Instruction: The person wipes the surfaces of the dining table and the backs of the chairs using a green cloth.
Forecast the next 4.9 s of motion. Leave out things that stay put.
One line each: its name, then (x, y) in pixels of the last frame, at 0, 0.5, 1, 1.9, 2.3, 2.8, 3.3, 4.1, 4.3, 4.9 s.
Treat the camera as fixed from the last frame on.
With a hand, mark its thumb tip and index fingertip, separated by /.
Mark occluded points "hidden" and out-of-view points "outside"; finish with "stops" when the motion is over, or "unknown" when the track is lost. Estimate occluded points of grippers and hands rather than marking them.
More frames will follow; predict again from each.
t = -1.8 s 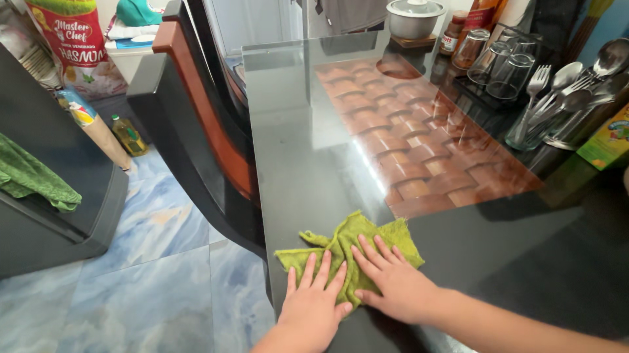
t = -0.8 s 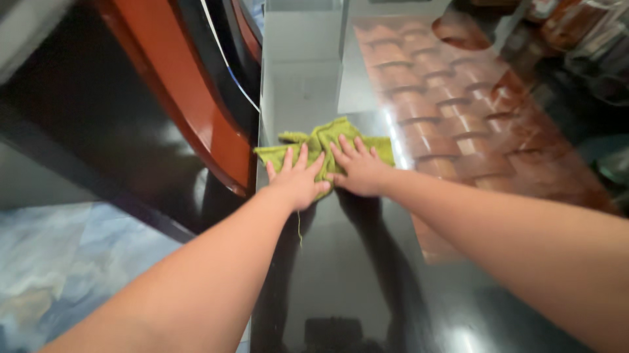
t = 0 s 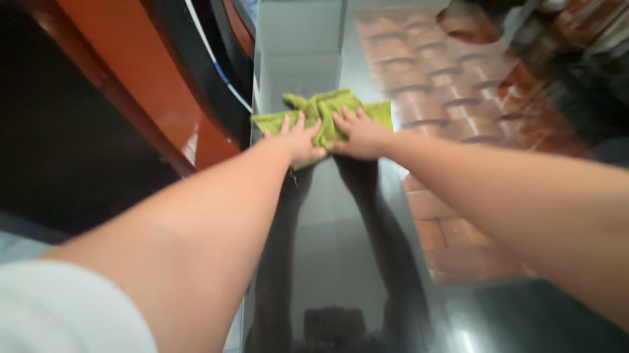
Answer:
olive green cleaning cloth: (325, 120) (355, 241) (389, 339) (502, 278) (463, 203) (378, 228) (371, 316) (337, 281) (370, 243) (432, 247)
left hand: (325, 153)/(320, 119) (343, 291)/(349, 237) outside/(380, 339) (478, 329)/(495, 278) (448, 244)/(458, 203) (370, 282)/(372, 232) (382, 332)/(375, 302) (304, 274)/(296, 239) (308, 269)/(292, 231) (326, 301)/(302, 247)
right hand: (330, 147)/(335, 112) (359, 285)/(370, 230) outside/(400, 332) (485, 316)/(504, 266) (451, 232)/(465, 191) (379, 266)/(384, 217) (389, 325)/(378, 311) (284, 339)/(288, 282) (331, 280)/(330, 238) (386, 276)/(385, 249)

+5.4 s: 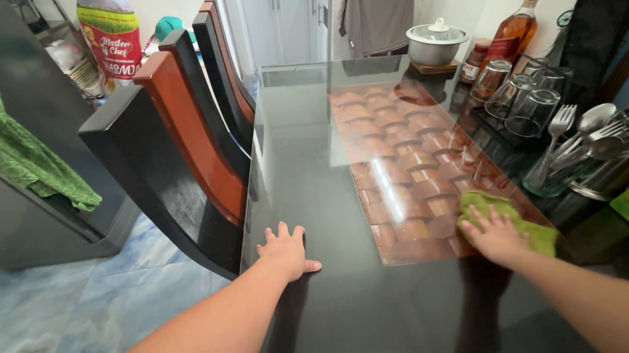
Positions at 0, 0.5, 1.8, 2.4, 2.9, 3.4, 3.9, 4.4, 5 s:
olive green cleaning cloth: (503, 224) (345, 225) (468, 145) (334, 146) (457, 171) (430, 223) (393, 265) (374, 290) (360, 249)
left hand: (318, 268)/(298, 232) (320, 271)/(300, 233) (347, 248)/(314, 191) (351, 248)/(316, 192) (345, 251)/(314, 191) (351, 255)/(356, 231) (350, 260)/(353, 255) (351, 271)/(347, 248) (352, 274)/(345, 244)
right hand: (462, 223)/(472, 204) (321, 255)/(316, 228) (441, 148)/(459, 139) (321, 167)/(316, 153) (420, 186)/(432, 180) (405, 247)/(402, 220) (370, 265)/(371, 245) (386, 261)/(375, 236) (365, 273)/(350, 244)

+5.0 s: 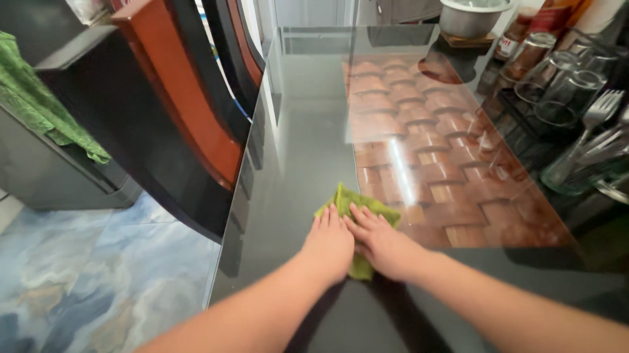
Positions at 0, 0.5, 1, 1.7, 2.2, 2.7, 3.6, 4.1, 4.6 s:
olive green cleaning cloth: (354, 224) (342, 178) (338, 232) (295, 285) (277, 211) (301, 169) (301, 272) (284, 223) (301, 169)
left hand: (343, 247)/(340, 217) (330, 196)/(331, 172) (332, 265)/(324, 224) (294, 325)/(277, 259) (271, 244)/(266, 193) (296, 191)/(287, 153) (297, 320)/(287, 250) (278, 256)/(268, 199) (295, 192)/(294, 161)
right hand: (355, 247)/(344, 217) (340, 197)/(331, 175) (343, 258)/(330, 224) (298, 318)/(275, 282) (272, 233)/(258, 211) (296, 184)/(289, 171) (306, 307)/(285, 267) (282, 244)/(264, 213) (297, 184)/(287, 169)

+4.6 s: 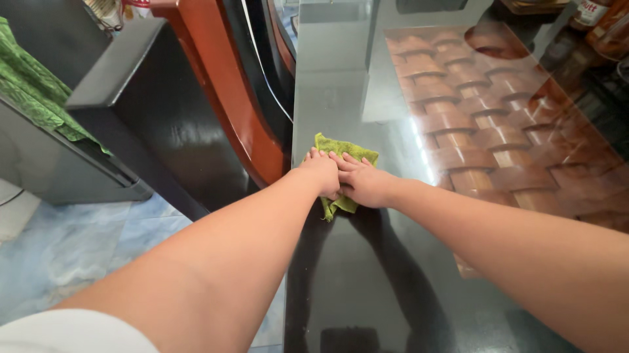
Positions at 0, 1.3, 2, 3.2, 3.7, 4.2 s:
olive green cleaning cloth: (340, 172) (420, 277) (414, 173) (456, 332) (509, 324) (457, 208)
left hand: (333, 198)/(328, 160) (408, 315)/(398, 238) (405, 200)/(399, 154) outside/(429, 284) outside/(488, 279) (447, 236)/(439, 178)
right hand: (340, 192)/(325, 174) (427, 322)/(404, 273) (417, 195)/(403, 179) outside/(439, 324) outside/(495, 313) (458, 231)/(446, 199)

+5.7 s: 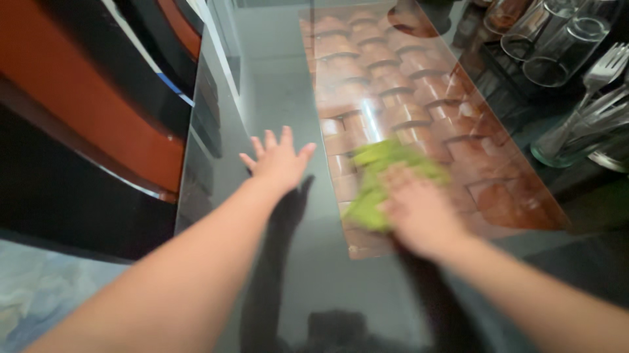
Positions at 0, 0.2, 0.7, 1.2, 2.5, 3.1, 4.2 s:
olive green cleaning cloth: (390, 182) (266, 221) (313, 96) (444, 59) (392, 190) (296, 287) (283, 208)
left hand: (313, 147)/(284, 126) (313, 148)/(287, 129) (301, 146)/(275, 126) (317, 154)/(288, 123) (312, 182)/(288, 148) (309, 315)/(304, 260) (289, 225)/(285, 180)
right hand: (388, 205)/(387, 177) (276, 235)/(267, 204) (312, 114)/(309, 91) (426, 65)/(444, 51) (389, 219)/(387, 191) (309, 349)/(292, 302) (291, 235)/(278, 212)

